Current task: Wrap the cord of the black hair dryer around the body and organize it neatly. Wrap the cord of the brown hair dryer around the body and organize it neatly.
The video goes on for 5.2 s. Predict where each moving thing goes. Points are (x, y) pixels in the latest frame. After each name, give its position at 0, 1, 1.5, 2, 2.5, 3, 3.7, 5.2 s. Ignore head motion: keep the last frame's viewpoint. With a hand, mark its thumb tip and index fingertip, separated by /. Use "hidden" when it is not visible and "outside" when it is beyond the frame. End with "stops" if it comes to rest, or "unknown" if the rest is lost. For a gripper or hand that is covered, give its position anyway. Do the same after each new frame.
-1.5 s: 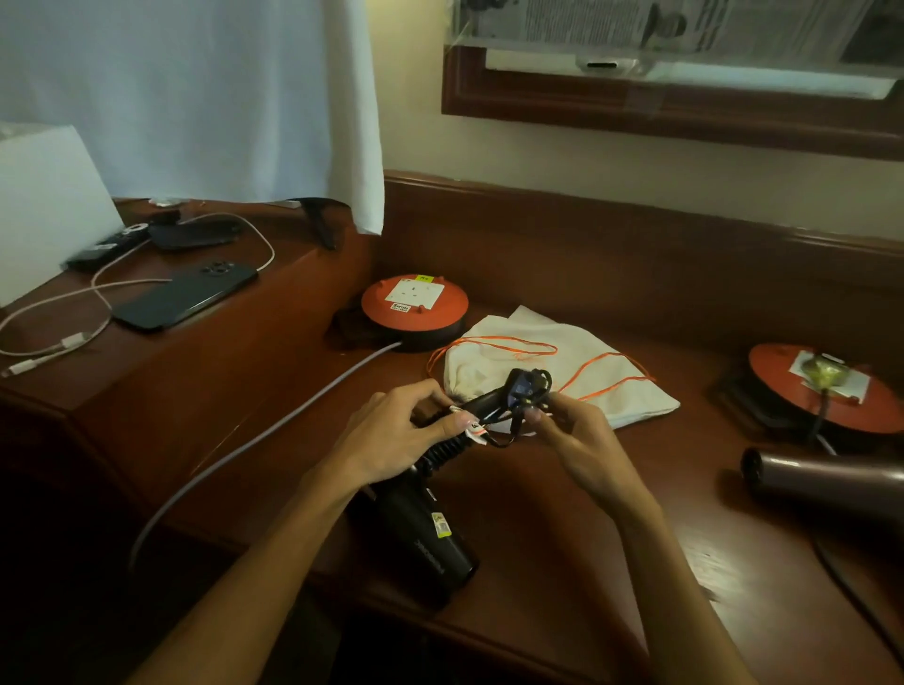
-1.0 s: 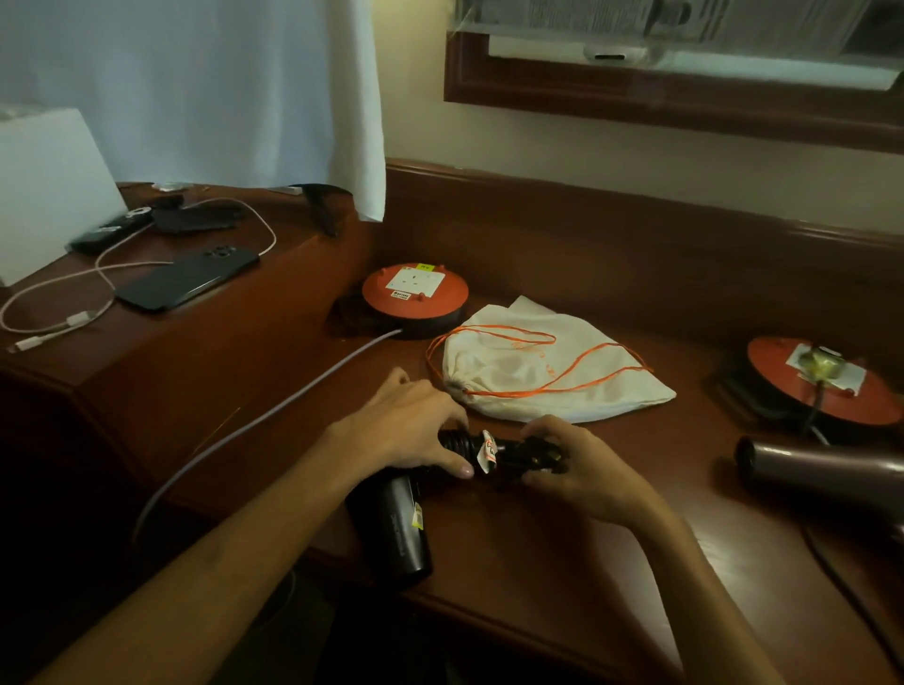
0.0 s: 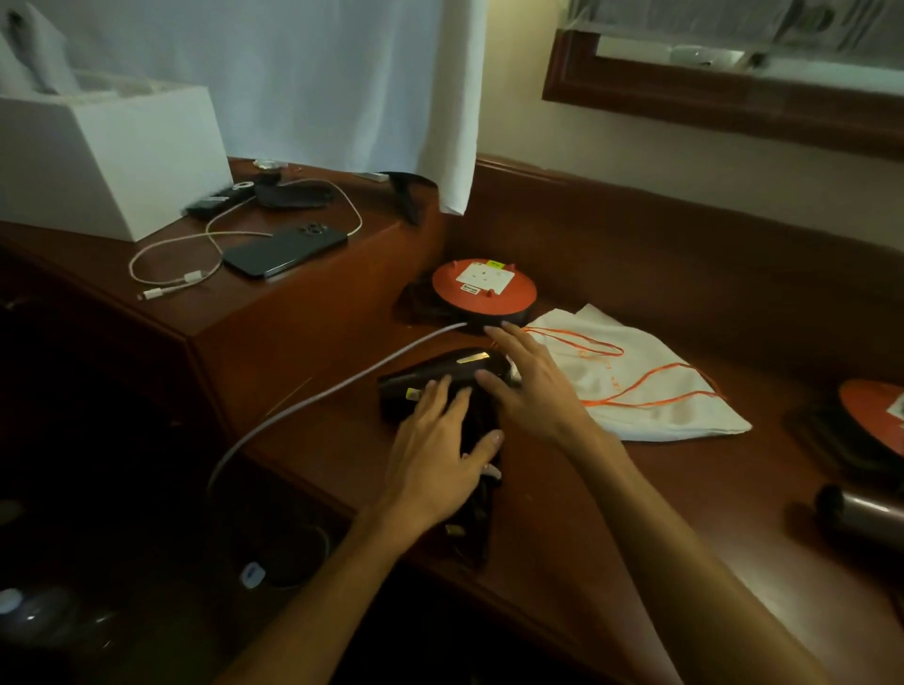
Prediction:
black hair dryer: (469, 407) (470, 369) (450, 369) stops
white bag with orange drawstring: (624, 376) (624, 376) (670, 389) (658, 384) (665, 393) (641, 376) stops
left hand: (498, 424)/(467, 376) (482, 389)/(467, 334) (609, 454)/(605, 401) (642, 425)/(618, 401) (711, 425)/(696, 382) outside outside (869, 487)/(874, 449)
right hand: (479, 368)/(486, 326) (505, 328)/(519, 313) (651, 417)/(669, 409) (668, 438)/(681, 413) (787, 427)/(804, 406) outside outside outside

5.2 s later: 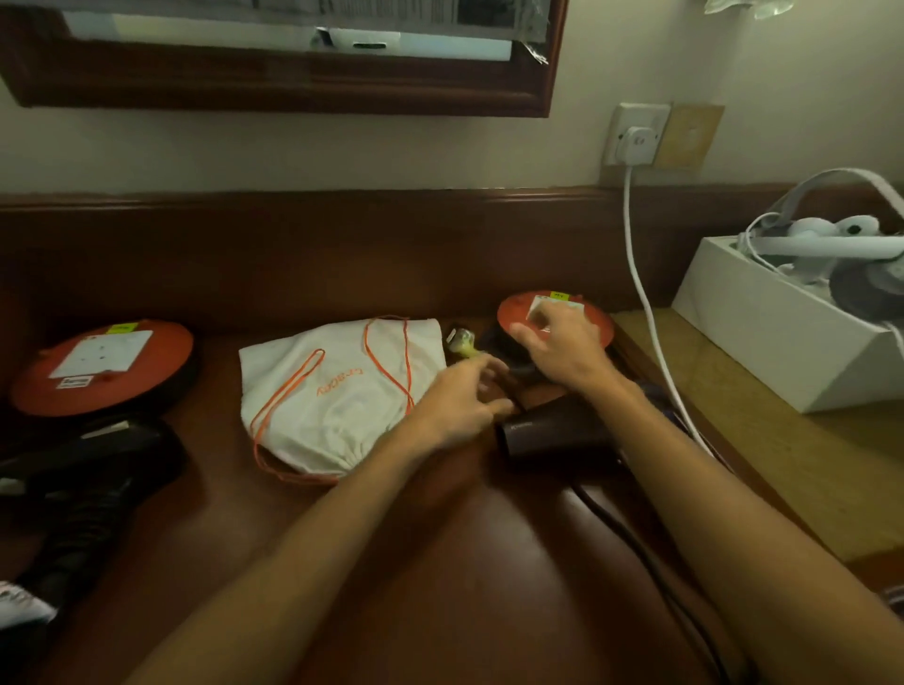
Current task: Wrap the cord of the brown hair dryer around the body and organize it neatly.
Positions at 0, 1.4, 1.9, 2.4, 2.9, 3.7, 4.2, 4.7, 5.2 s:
brown hair dryer: (590, 431) (426, 513) (383, 500) (395, 498) (399, 499) (395, 506) (385, 504) (405, 513) (409, 540)
left hand: (511, 403)/(507, 367) (494, 504)/(467, 476) (425, 476)/(412, 475) (438, 467)/(407, 432) (450, 496)/(424, 439) (423, 492)/(407, 403) (410, 506)/(381, 462) (432, 536)/(435, 470) (450, 552)/(448, 478)
right hand: (514, 322)/(527, 322) (518, 446)/(532, 305) (471, 516)/(477, 440) (479, 560)/(468, 512) (434, 553)/(411, 536) (420, 504)/(440, 528) (464, 535)/(492, 574) (515, 488)/(525, 486) (454, 423)/(481, 420)

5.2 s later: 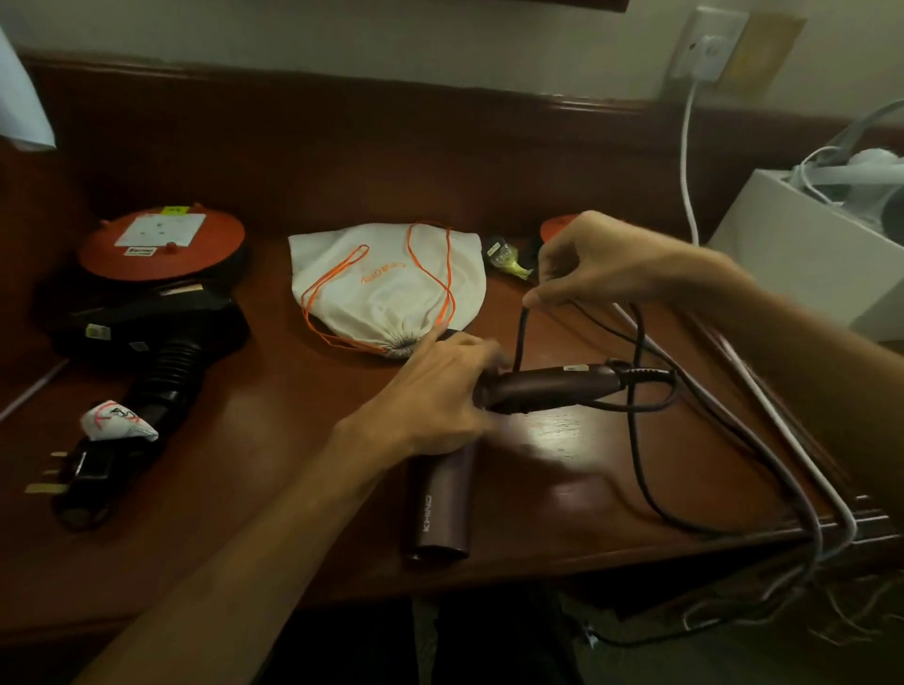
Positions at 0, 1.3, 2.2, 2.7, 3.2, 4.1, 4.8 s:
brown hair dryer: (469, 407) (434, 400) (449, 419) (441, 414) (439, 415) (440, 437) (437, 420)
left hand: (511, 414)/(511, 354) (475, 418)/(475, 365) (498, 428)/(513, 364) (491, 430)/(497, 369) (496, 420)/(492, 374) (510, 432)/(508, 365) (498, 404)/(493, 362)
right hand: (525, 297)/(549, 298) (520, 407)/(511, 404) (550, 380)/(576, 407) (518, 445)/(503, 451) (512, 439)/(506, 438) (512, 377)/(524, 407) (541, 373)/(559, 392)

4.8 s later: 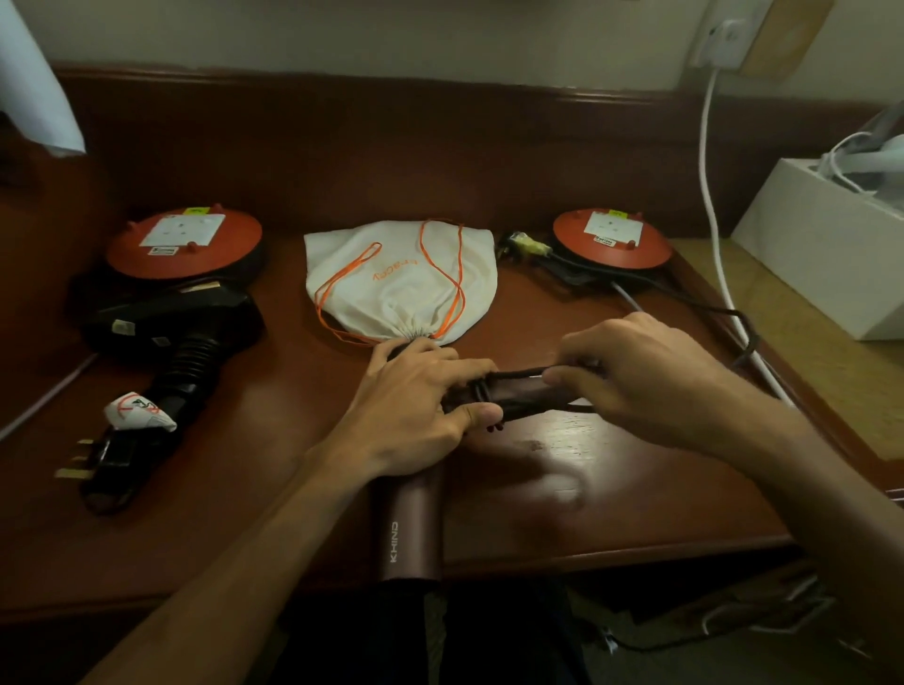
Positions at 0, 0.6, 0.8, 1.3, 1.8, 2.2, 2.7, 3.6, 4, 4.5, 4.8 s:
brown hair dryer: (441, 415) (428, 396) (424, 396) (431, 425) (426, 427) (420, 426) (405, 409) (400, 411) (409, 417) (413, 411) (420, 414)
left hand: (500, 400)/(498, 359) (474, 372)/(470, 339) (476, 370)/(470, 341) (484, 443)/(481, 389) (500, 430)/(496, 341) (495, 432)/(492, 374) (459, 397)/(460, 351) (459, 426)/(459, 376) (477, 432)/(465, 367) (498, 412)/(492, 372) (506, 410)/(487, 395)
right hand: (543, 369)/(562, 388) (492, 417)/(481, 426) (491, 419)/(481, 429) (525, 427)/(513, 423) (489, 372)/(494, 394) (501, 392)/(520, 416) (496, 444)/(487, 458) (471, 423)/(486, 410) (481, 378)/(492, 379) (462, 355)/(450, 351) (481, 382)/(491, 379)

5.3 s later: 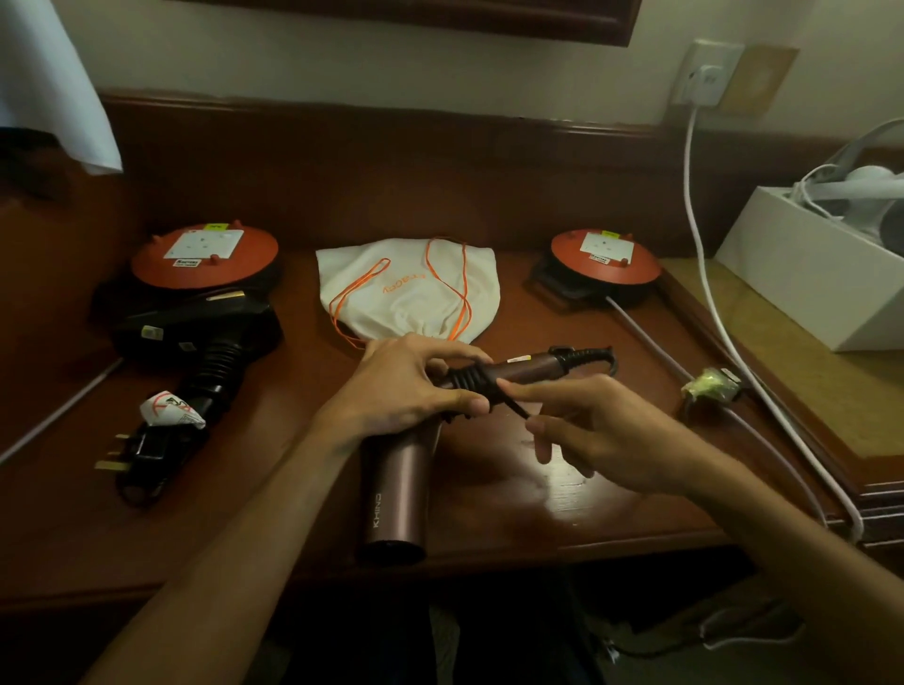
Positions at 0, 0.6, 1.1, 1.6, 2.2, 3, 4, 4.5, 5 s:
brown hair dryer: (431, 398) (428, 408) (430, 416) (442, 415) (413, 392) (389, 388) (409, 416) (406, 406) (417, 404)
left hand: (496, 407)/(494, 358) (502, 414)/(493, 373) (504, 429)/(498, 369) (519, 422)/(506, 388) (490, 367)/(488, 345) (430, 361)/(439, 333) (486, 419)/(481, 345) (487, 379)/(490, 353) (505, 382)/(495, 359)
right hand: (532, 421)/(495, 378) (504, 432)/(504, 416) (516, 406)/(531, 403) (510, 377)/(510, 391) (513, 412)/(500, 401) (459, 372)/(458, 386) (492, 376)/(531, 378) (471, 371)/(491, 377) (514, 383)/(510, 396)

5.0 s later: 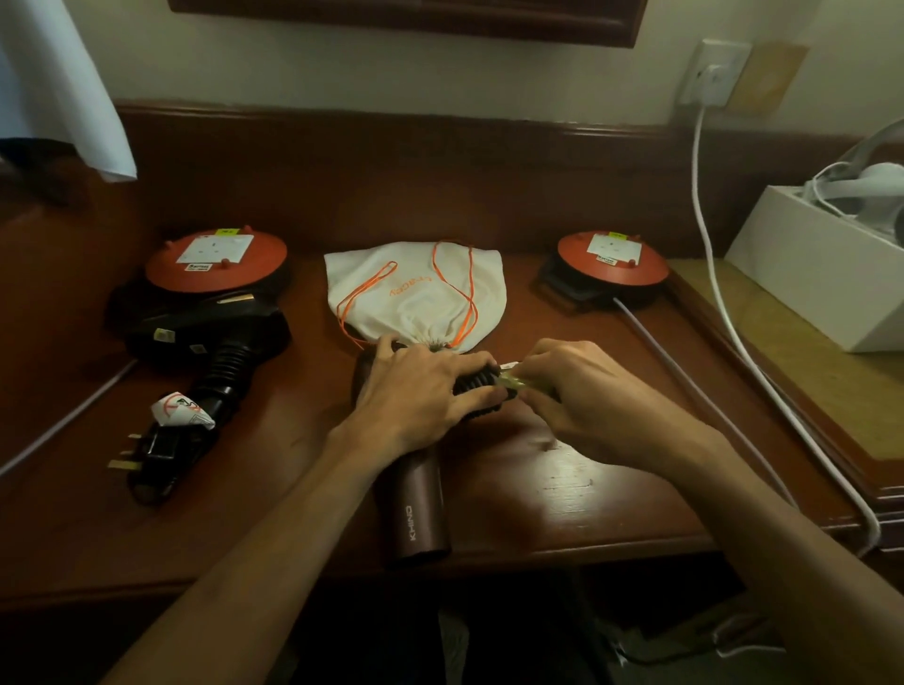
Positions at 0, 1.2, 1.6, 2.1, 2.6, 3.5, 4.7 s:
brown hair dryer: (421, 404) (413, 401) (413, 399) (412, 398) (406, 398) (430, 399) (450, 375)
left hand: (509, 382)/(499, 360) (498, 360)/(471, 328) (498, 363)/(470, 340) (498, 362)/(466, 329) (484, 342)/(453, 323) (506, 396)/(488, 345) (444, 396)/(405, 333)
right hand: (517, 383)/(514, 396) (556, 364)/(535, 371) (546, 372)/(534, 377) (551, 331)/(545, 322) (545, 328)/(533, 310) (567, 365)/(568, 346) (477, 423)/(483, 340)

